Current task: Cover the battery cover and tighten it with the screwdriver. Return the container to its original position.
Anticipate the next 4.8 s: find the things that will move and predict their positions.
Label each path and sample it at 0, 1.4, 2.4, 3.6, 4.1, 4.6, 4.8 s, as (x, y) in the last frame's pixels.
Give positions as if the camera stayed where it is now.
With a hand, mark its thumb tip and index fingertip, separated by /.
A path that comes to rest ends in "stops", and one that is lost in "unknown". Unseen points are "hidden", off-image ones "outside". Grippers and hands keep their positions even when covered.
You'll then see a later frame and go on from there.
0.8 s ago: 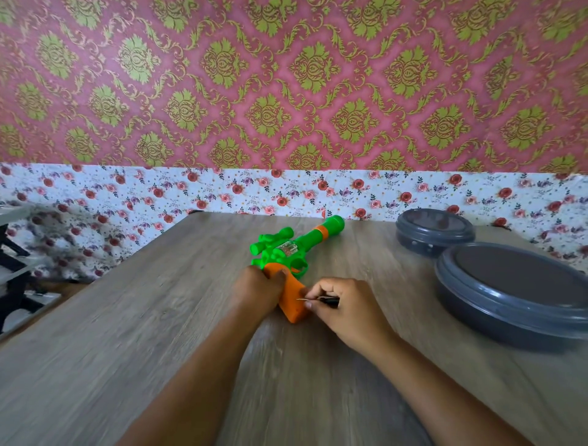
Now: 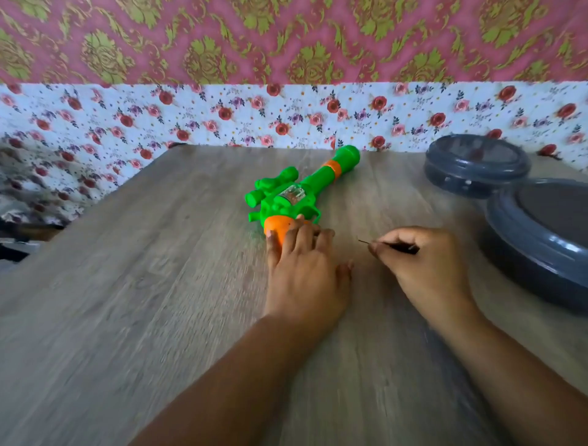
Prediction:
small round grey lidded container: (476, 165) (476, 165) (267, 126) outside outside outside outside
large round grey lidded container: (544, 241) (553, 265) (436, 217) (189, 191) outside outside outside
small black-handled screwdriver: (393, 246) outside outside (279, 168) outside outside outside
left hand: (347, 257)/(329, 232) (474, 145)/(438, 174) (250, 135)/(253, 139) outside outside outside outside
right hand: (368, 243)/(366, 243) outside (552, 187)/(530, 211) (252, 168)/(259, 174) outside outside outside

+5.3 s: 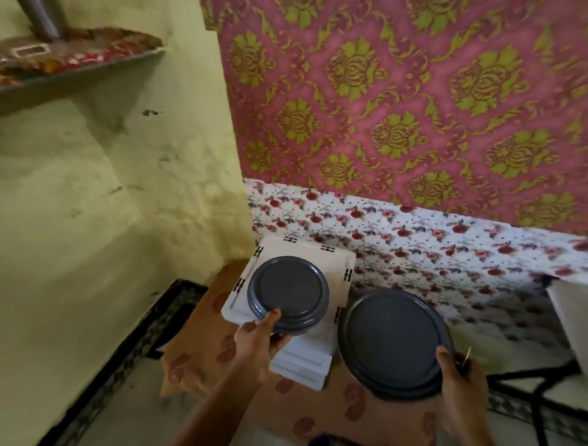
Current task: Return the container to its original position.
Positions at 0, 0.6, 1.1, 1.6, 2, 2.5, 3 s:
small round grey lidded container: (288, 293) (298, 281) stops
large round grey lidded container: (395, 343) (313, 392) (218, 355) (250, 327) (246, 318) stops
small black-handled screwdriver: (464, 362) outside (376, 443) (348, 403) (330, 378) hidden hidden
left hand: (280, 311)/(279, 318) (274, 292)/(272, 303) (243, 373)/(238, 381) (262, 344)/(262, 340) (260, 337)/(256, 330) (236, 317)/(228, 303) (235, 321)/(231, 291)
right hand: (442, 346)/(443, 357) outside (313, 425)/(309, 431) (318, 362)/(316, 362) (328, 377)/(318, 368) (267, 328)/(268, 324) (244, 286)/(252, 283)

